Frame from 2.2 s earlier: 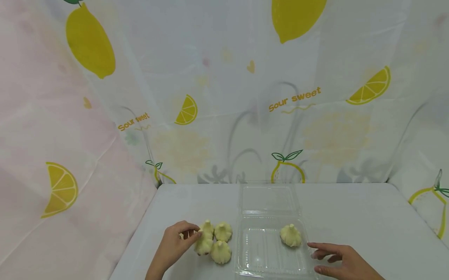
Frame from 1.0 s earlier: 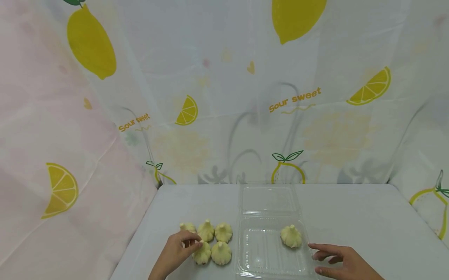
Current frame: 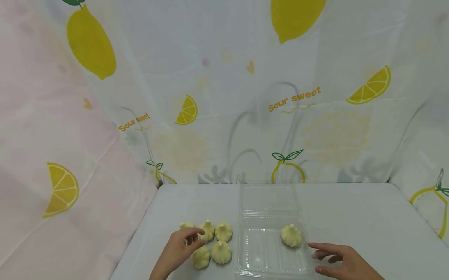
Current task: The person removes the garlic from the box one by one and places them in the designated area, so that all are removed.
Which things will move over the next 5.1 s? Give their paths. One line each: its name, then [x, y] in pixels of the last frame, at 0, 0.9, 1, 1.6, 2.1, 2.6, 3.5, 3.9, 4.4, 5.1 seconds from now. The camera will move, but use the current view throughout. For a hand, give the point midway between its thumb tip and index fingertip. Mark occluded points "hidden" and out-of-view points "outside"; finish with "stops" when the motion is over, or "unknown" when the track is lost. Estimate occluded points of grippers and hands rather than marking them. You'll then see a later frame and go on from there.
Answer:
left hand: [202, 240] [227, 226] [230, 225] [248, 223] [259, 223] [270, 220] [286, 222] [289, 225] [291, 229] [292, 232]

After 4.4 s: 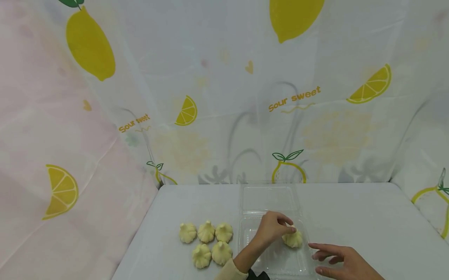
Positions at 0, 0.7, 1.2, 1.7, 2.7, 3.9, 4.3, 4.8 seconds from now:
pale garlic bulb: [293, 237] [293, 240] [293, 242] [294, 239] [276, 233] [247, 227] [236, 227] [220, 225]
left hand: [291, 230] [293, 232] [292, 233] [290, 230] [271, 224] [242, 218] [230, 220] [213, 218]

